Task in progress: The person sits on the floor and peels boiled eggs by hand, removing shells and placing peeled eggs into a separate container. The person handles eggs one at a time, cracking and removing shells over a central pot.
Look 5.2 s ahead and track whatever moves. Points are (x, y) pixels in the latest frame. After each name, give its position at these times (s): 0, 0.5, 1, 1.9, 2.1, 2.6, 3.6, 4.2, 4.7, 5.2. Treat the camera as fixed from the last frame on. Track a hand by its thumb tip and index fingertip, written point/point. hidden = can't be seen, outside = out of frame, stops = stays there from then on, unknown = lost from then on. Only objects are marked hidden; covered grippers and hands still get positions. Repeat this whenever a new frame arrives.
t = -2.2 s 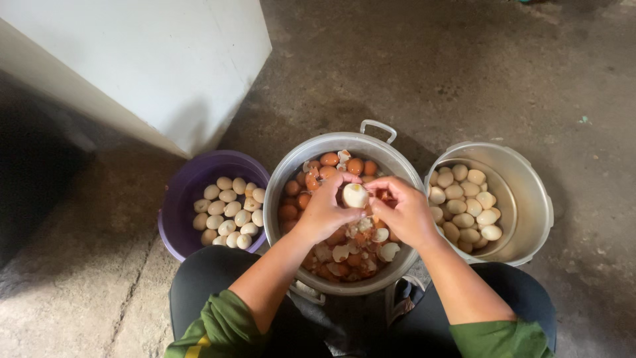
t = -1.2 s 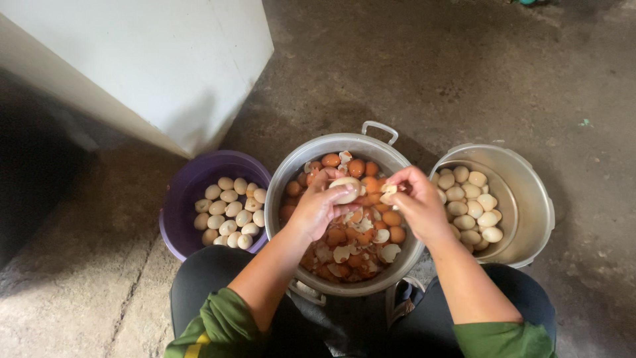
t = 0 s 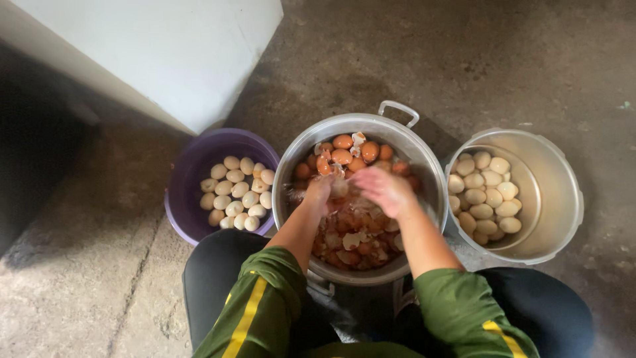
peeled egg with a yellow nick: (338, 187) (337, 193) (352, 187) hidden hidden hidden hidden hidden hidden hidden
left hand: (333, 175)/(338, 178) (334, 175)/(341, 180) (343, 171)/(351, 173) (351, 181)/(347, 170) (349, 176)/(348, 169) (366, 178)/(367, 171) (356, 179)/(358, 173) (370, 181)/(382, 170) (369, 182)/(378, 161) (371, 181)/(378, 161)
right hand: (373, 166)/(360, 169) (364, 171)/(351, 180) (374, 166)/(361, 172) (381, 179)/(378, 165) (371, 183)/(374, 178) (347, 257)/(363, 247) (353, 259)/(360, 251) (370, 206)/(394, 173) (382, 194)/(390, 177) (381, 194)/(394, 180)

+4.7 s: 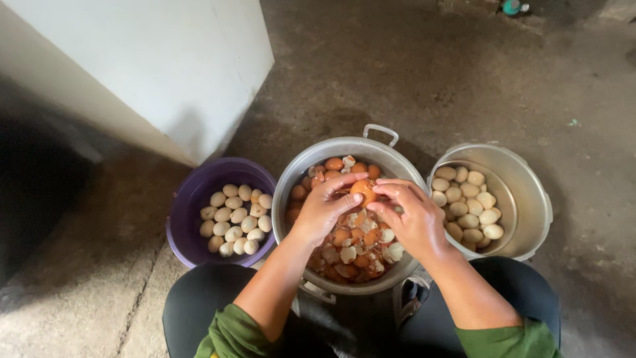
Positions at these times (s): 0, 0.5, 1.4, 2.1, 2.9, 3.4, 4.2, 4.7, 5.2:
left hand: (360, 195)/(366, 177) (361, 194)/(366, 177) (356, 191)/(362, 177) (352, 189)/(358, 178) (364, 205)/(362, 178) (360, 194)/(362, 179) (347, 184)/(359, 183) (367, 212)/(363, 184) (360, 202)/(364, 178)
right hand: (373, 205)/(378, 189) (372, 205)/(382, 191) (372, 207)/(378, 193) (371, 206)/(383, 201) (375, 202)/(372, 185) (375, 200)/(370, 178) (395, 184)/(385, 179) (377, 194)/(375, 181) (391, 184)/(391, 174)

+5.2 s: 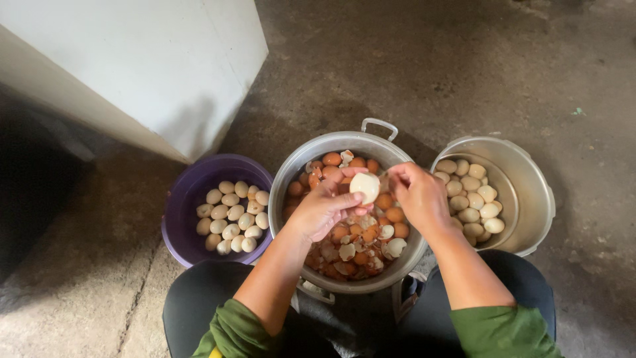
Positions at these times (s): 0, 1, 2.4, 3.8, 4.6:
light brown boiled egg: (364, 188) (356, 188) (358, 190) (344, 181) (326, 197)
left hand: (361, 197)/(364, 172) (368, 208)/(361, 174) (369, 210)/(365, 178) (342, 172)/(349, 167) (319, 187)/(327, 184)
right hand: (392, 177)/(392, 167) (387, 183)/(380, 176) (374, 198)/(372, 177) (394, 187)/(388, 177) (393, 195)/(385, 191)

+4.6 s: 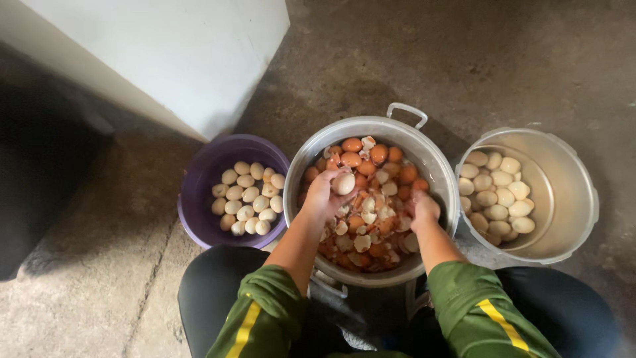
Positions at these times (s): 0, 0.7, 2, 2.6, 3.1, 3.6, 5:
light brown boiled egg: (343, 183) (342, 194) (260, 166) hidden hidden hidden hidden
reddish-brown boiled egg: hidden hidden hidden hidden (361, 244) (375, 215) (384, 188)
left hand: (337, 172)/(345, 170) (344, 179)/(341, 179) (248, 169)/(261, 166) (372, 186)/(372, 183) (364, 183)/(365, 180) (371, 192)/(376, 182) (387, 207)/(389, 174)
right hand: (413, 185)/(405, 181) (388, 177)/(378, 180) (363, 235)/(363, 224) (353, 244)/(360, 232) (358, 251)/(362, 239) (369, 226)/(378, 208) (396, 200)/(399, 184)

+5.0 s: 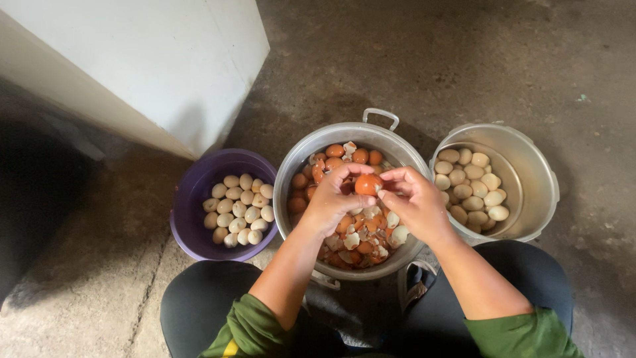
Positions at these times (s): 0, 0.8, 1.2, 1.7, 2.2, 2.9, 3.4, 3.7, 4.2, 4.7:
reddish-brown boiled egg: (369, 185) (368, 184) (369, 179) (370, 187) (366, 191) (361, 186) (364, 188) (361, 185) (337, 193) (333, 207)
left hand: (374, 202)/(372, 172) (371, 195)/(368, 171) (368, 187)/(367, 165) (360, 176)/(371, 169) (353, 176)/(366, 173) (369, 186)/(368, 180) (368, 194)/(370, 176) (352, 179)/(363, 166) (333, 178)/(341, 176) (330, 194)/(334, 194)
right hand: (382, 195)/(383, 180) (391, 190)/(386, 180) (376, 196)/(374, 172) (387, 187)/(377, 168) (383, 196)/(373, 173) (381, 195)/(375, 177) (368, 208)/(370, 176) (376, 199)/(377, 173) (389, 164)/(381, 169) (357, 180)/(344, 186)

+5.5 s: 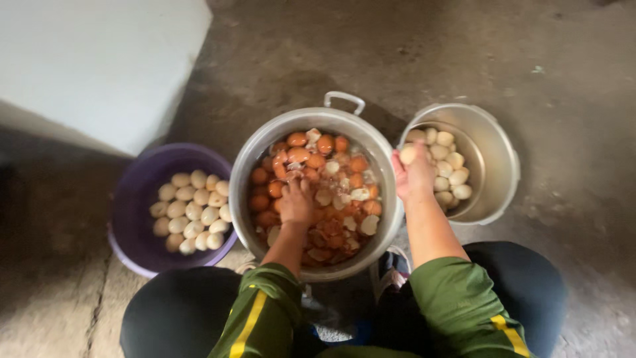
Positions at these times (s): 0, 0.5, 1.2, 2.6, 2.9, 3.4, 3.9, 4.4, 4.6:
brown boiled egg: hidden hidden hidden (324, 199) (325, 197) (326, 191) (328, 188) stops
left hand: (308, 194)/(303, 180) (320, 199)/(320, 189) (352, 246)/(347, 241) (337, 216)/(327, 179) (333, 215)/(327, 180) (338, 211)/(329, 171) (337, 202)/(325, 173) stops
right hand: (419, 140)/(411, 144) (374, 192)/(367, 169) (352, 192)/(347, 178) (335, 204)/(336, 193) (340, 204)/(344, 194) (341, 196)/(335, 177) (352, 183)/(341, 169) (347, 193)/(336, 171) (351, 184)/(339, 170)

